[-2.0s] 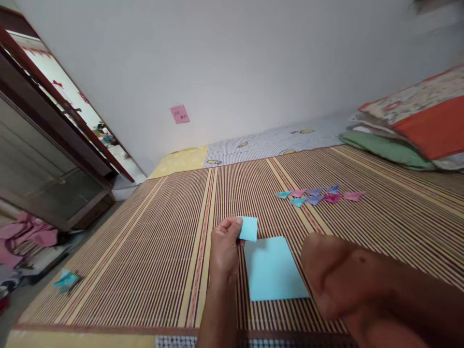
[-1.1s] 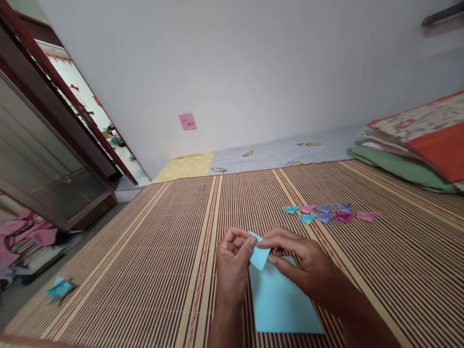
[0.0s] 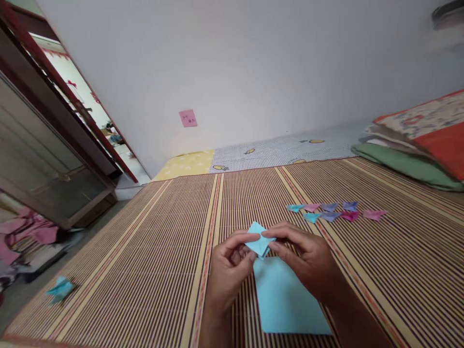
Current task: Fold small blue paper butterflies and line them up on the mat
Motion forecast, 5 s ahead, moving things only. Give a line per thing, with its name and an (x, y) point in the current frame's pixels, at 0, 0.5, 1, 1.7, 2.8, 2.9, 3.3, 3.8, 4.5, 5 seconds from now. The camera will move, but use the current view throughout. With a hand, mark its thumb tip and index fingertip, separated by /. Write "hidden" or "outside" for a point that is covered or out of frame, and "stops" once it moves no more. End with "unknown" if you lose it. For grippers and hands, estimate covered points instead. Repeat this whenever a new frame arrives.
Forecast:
small folded blue paper: (259, 241) (257, 235) (260, 239) (261, 240) (264, 245) (263, 243) (262, 244) (263, 246) (265, 248) (257, 242)
left hand: (259, 251)/(259, 239) (256, 244)/(245, 233) (256, 244)/(258, 245) (248, 239)/(254, 232) (258, 241)/(259, 239) (256, 239)/(256, 239) (255, 237)/(254, 239) (255, 238)/(255, 239) (258, 238)/(251, 232) (251, 235)/(251, 239)
right hand: (270, 242)/(264, 240) (269, 241)/(263, 239) (268, 243)/(258, 239) (269, 245)/(264, 248) (265, 240)/(267, 246) (267, 240)/(268, 242) (267, 237)/(266, 233) (263, 236)/(262, 227) (264, 235)/(266, 244) (260, 241)/(261, 242)

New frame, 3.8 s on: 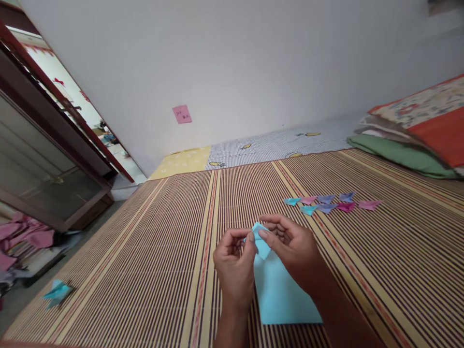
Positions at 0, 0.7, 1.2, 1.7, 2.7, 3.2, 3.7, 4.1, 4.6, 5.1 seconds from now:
small folded blue paper: (260, 241) (262, 242) (254, 237) (254, 236) (256, 237) (262, 241) (268, 239) (271, 239) (272, 238) (265, 244)
left hand: (252, 233)/(251, 234) (254, 233)/(248, 227) (247, 230)/(247, 234) (247, 231)/(248, 233) (248, 230)/(248, 234) (256, 234)/(261, 237) (267, 237)/(266, 239) (265, 236)/(268, 242) (266, 235)/(267, 236) (264, 239)/(267, 248)
right hand: (260, 231)/(259, 221) (261, 230)/(263, 239) (256, 236)/(258, 237) (259, 232)/(257, 237) (265, 228)/(260, 232) (264, 230)/(258, 235) (269, 223)/(269, 230) (270, 224)/(269, 230) (271, 223)/(269, 229) (266, 229)/(265, 239)

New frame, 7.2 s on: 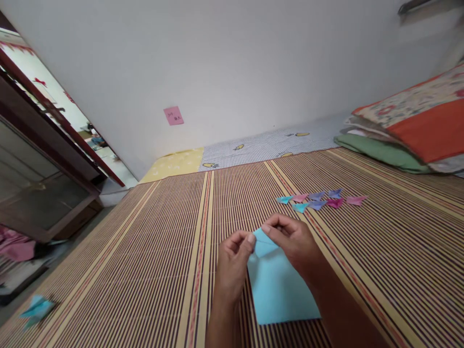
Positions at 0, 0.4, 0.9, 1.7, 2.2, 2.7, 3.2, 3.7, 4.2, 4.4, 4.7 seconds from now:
small folded blue paper: (263, 242) (252, 248) (260, 243) (263, 246) (260, 247) (250, 244) (239, 248) (241, 245) stops
left hand: (255, 234)/(257, 248) (253, 238)/(254, 248) (245, 230)/(262, 239) (256, 236)/(261, 241) (254, 234)/(257, 241) (245, 234)/(245, 241) (240, 236)/(238, 247) (244, 237)/(244, 245) (247, 235)/(248, 241) (249, 235)/(248, 240) (241, 232)/(248, 246)
right hand: (260, 226)/(265, 236) (260, 235)/(250, 227) (263, 232)/(257, 235) (264, 232)/(268, 240) (261, 231)/(264, 242) (263, 230)/(256, 234) (255, 254)/(237, 258) (247, 248)/(246, 260) (250, 246)/(254, 259) stops

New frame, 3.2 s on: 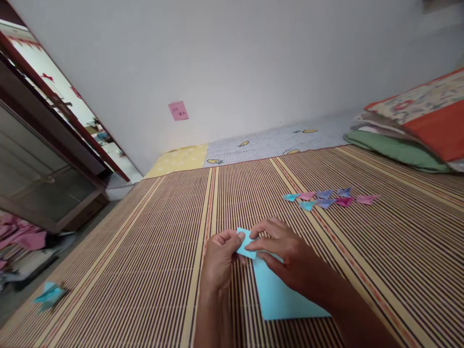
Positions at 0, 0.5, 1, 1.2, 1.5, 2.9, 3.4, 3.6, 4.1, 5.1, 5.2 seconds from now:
small folded blue paper: (246, 244) (248, 240) (251, 239) (252, 239) (250, 239) (251, 239) (254, 238) (256, 239) (258, 242) (261, 243) (262, 243)
left hand: (247, 231)/(245, 242) (252, 232)/(251, 241) (255, 231)/(255, 236) (256, 231)/(255, 235) (248, 227)/(255, 241) (252, 229)/(255, 238) (255, 230)/(254, 233) (257, 232)/(257, 237) (258, 234)/(261, 237) (263, 237)/(267, 241) (264, 237)/(268, 242)
right hand: (263, 250)/(245, 253) (254, 243)/(253, 256) (257, 242)/(261, 255) (257, 244)/(261, 255) (257, 244)/(260, 254) (258, 242)/(257, 253) (259, 238)/(261, 245) (261, 236)/(265, 245) (262, 239)/(270, 249) (263, 241)/(272, 248) (263, 242)/(267, 244)

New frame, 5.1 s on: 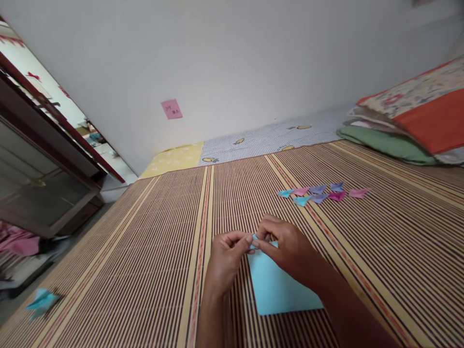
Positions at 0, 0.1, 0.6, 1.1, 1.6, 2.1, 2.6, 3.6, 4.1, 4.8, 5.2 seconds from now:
small folded blue paper: (254, 241) (255, 241) (254, 236) (255, 229) (257, 230) (258, 230) (256, 231) (253, 233) (247, 228) stops
left hand: (256, 235)/(260, 238) (256, 234)/(260, 240) (254, 228)/(250, 231) (258, 231)/(256, 234) (256, 233)/(248, 234) (253, 235)/(243, 225) (249, 232)/(252, 239) (252, 232)/(250, 239) (248, 229)/(243, 235) stops
right hand: (256, 239)/(265, 246) (256, 240)/(260, 241) (254, 230)/(254, 237) (259, 226)/(261, 226) (261, 226)/(263, 227) (262, 226)/(265, 227) (261, 227)/(264, 228) (256, 224)/(253, 228) (253, 231)/(254, 235) (259, 220)/(261, 232) (259, 223)/(261, 232)

